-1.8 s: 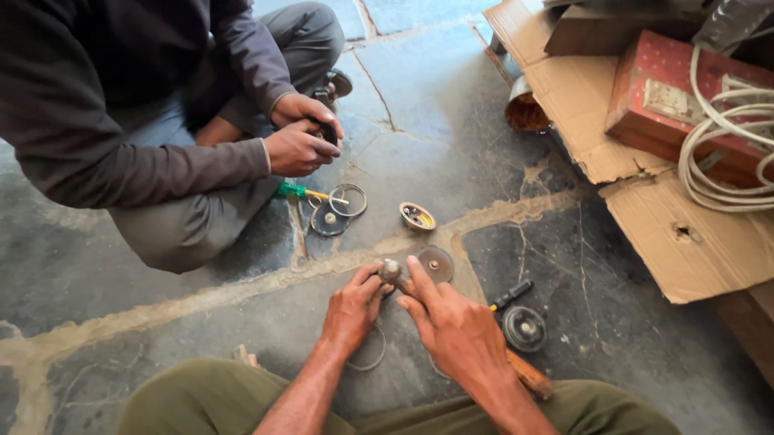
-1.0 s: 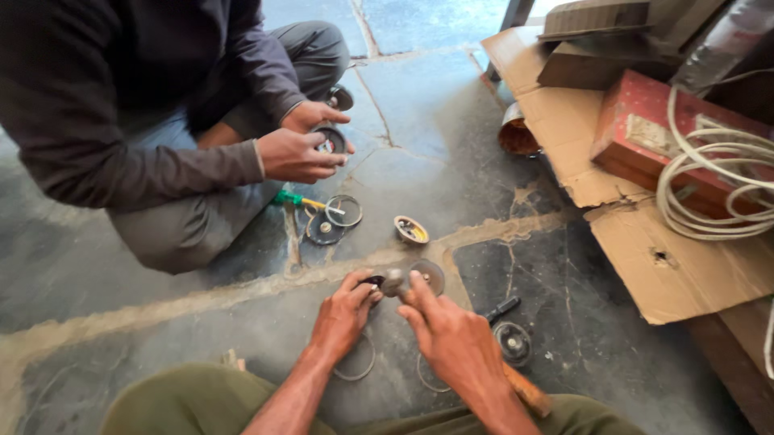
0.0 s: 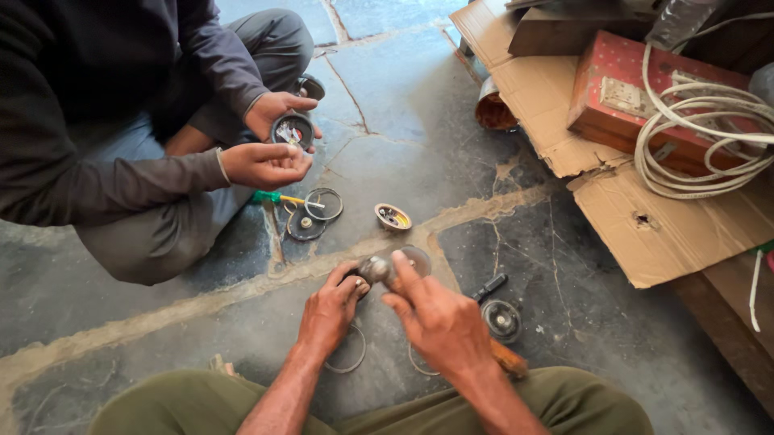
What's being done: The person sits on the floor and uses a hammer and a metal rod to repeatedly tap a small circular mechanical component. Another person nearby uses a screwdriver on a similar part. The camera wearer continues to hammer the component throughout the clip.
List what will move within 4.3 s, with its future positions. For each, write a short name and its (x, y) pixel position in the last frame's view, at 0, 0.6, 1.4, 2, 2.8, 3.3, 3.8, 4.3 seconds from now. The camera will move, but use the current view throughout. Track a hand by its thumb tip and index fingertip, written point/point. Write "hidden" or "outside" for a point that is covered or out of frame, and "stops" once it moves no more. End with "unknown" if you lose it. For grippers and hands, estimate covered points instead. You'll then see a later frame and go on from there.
ball-peen hammer with wooden handle: (397, 284) (387, 292) (411, 280) (404, 286) (406, 283) (406, 270) (404, 278) (382, 288)
right hand: (387, 301)/(396, 255) (380, 304)/(388, 261) (402, 294)/(413, 251) (396, 301)/(406, 255) (393, 299)/(410, 248) (398, 283)/(410, 245) (394, 294)/(406, 250) (378, 301)/(388, 262)

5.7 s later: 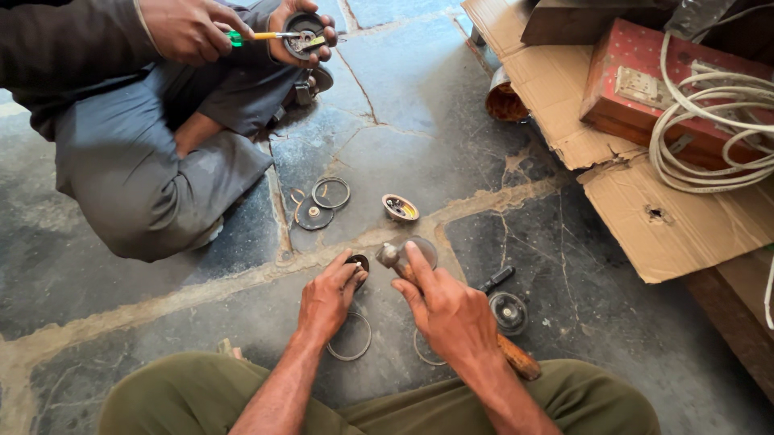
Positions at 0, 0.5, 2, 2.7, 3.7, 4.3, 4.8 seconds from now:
ball-peen hammer with wooden handle: (408, 271) (387, 276) (428, 273) (413, 271) (450, 263) (410, 269) (397, 275)
thin metal rod: (358, 267) hidden (377, 271) stops
left hand: (362, 277)/(357, 268) (362, 277)/(360, 270) (377, 280)/(372, 272) stops
right hand: (397, 287)/(410, 244) (376, 292)/(387, 247) (409, 280)/(428, 231) (404, 285)/(416, 245) (431, 271)/(453, 226) (401, 282)/(413, 241) (394, 289)/(404, 245)

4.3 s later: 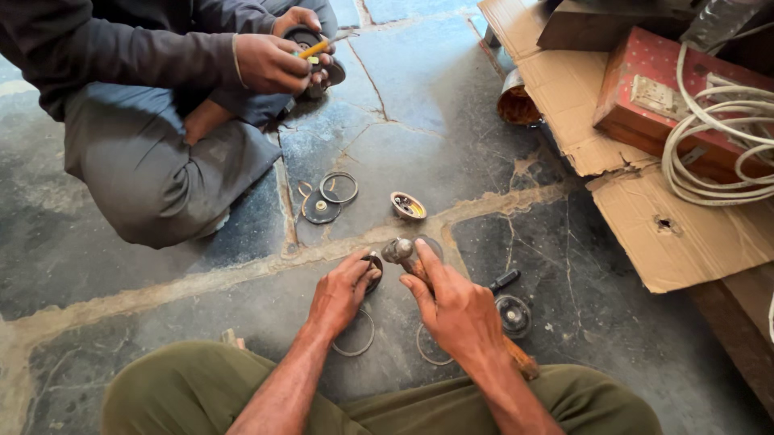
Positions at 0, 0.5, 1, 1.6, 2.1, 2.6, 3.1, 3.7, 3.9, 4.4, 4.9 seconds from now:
ball-peen hammer with wooden handle: (415, 267) (402, 272) (419, 262) (422, 262) (426, 264) (413, 275) (480, 261) (437, 260) (433, 260) (412, 269) (462, 269)
thin metal rod: (370, 265) (374, 267) (378, 269) (375, 259) (375, 260) (381, 261) (386, 262) (368, 252) (369, 256) (376, 263) (383, 270)
right hand: (406, 280)/(420, 239) (398, 287)/(410, 243) (409, 275)/(427, 230) (415, 275)/(428, 233) (416, 277)/(431, 231) (404, 288)/(415, 244) (458, 268)/(485, 220) (427, 271)/(443, 227) (424, 272)/(440, 229) (406, 281)/(413, 241) (438, 273)/(456, 228)

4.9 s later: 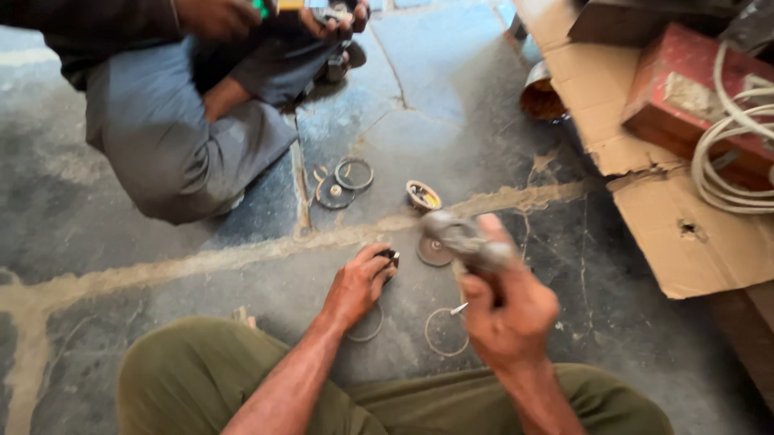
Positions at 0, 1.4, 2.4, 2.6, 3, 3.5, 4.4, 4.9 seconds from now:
ball-peen hammer with wooden handle: (479, 262) (414, 266) (421, 253) (437, 252) (435, 255) (429, 260) (439, 249) (430, 257)
thin metal rod: (393, 259) hidden (393, 260) (374, 248) (377, 249) (384, 255) stops
left hand: (391, 271)/(390, 265) (385, 265)/(382, 257) (387, 270)/(386, 261) (380, 258)/(374, 251) (383, 261)/(379, 255) stops
right hand: (453, 264)/(475, 220) (407, 277)/(419, 234) (412, 270)/(427, 234) (428, 266)/(443, 228) (425, 269)/(442, 228) (420, 275)/(436, 230) (426, 266)/(445, 218) (421, 273)/(437, 233)

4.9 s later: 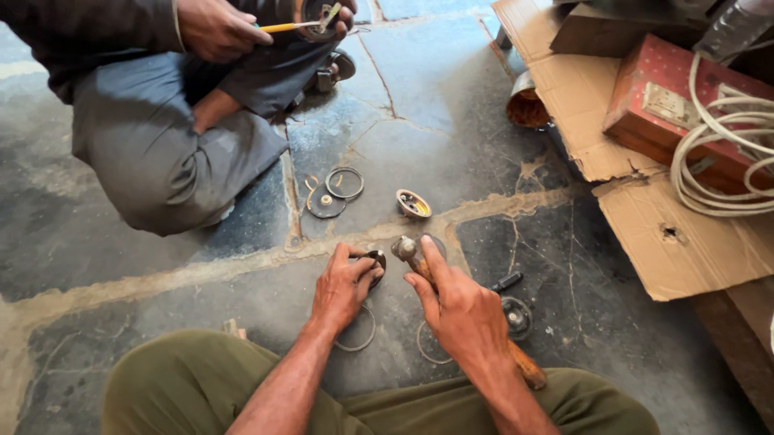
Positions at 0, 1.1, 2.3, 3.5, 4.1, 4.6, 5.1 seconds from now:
ball-peen hammer with wooden handle: (421, 265) (427, 265) (432, 263) (438, 254) (459, 259) (498, 263) (484, 282)
thin metal rod: (377, 257) (366, 244) (373, 243) (355, 233) (415, 277) (437, 271) (440, 276)
small black circular component: (374, 263) (374, 263) (374, 263) (374, 263) (374, 263) (374, 263) (387, 293)
left hand: (379, 273)/(375, 265) (373, 262)/(367, 257) (381, 258)/(381, 253) (365, 247)/(364, 252) (407, 293)/(399, 289) (396, 299)/(378, 255) (383, 309)/(393, 292)
right hand: (412, 281)/(428, 240) (415, 278)/(431, 237) (422, 275)/(438, 238) (425, 261)/(445, 228) (428, 256)/(443, 254) (467, 260)/(476, 256) (462, 275)/(481, 273)

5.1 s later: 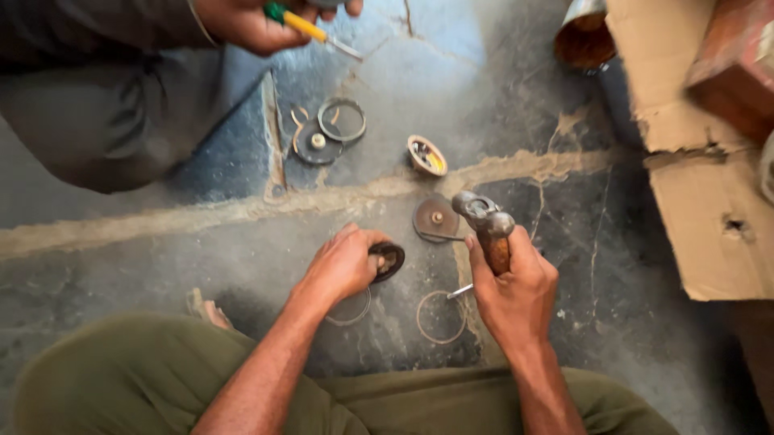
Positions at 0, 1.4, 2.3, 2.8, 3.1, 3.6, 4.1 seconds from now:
ball-peen hammer with wooden handle: (495, 249) (440, 259) (428, 249) (446, 229) (481, 230) (475, 229) (473, 229)
thin metal rod: (445, 237) (405, 260) (381, 224) (371, 209) stops
left hand: (373, 259)/(386, 241) (387, 254)/(387, 230) (401, 266)/(399, 245) (383, 237)/(378, 233) stops
right hand: (471, 239)/(493, 238) (423, 257)/(434, 240) (411, 247)/(426, 235) (422, 230)/(446, 199) (452, 224)/(481, 197) (447, 224)/(476, 197) (445, 225)/(473, 198)

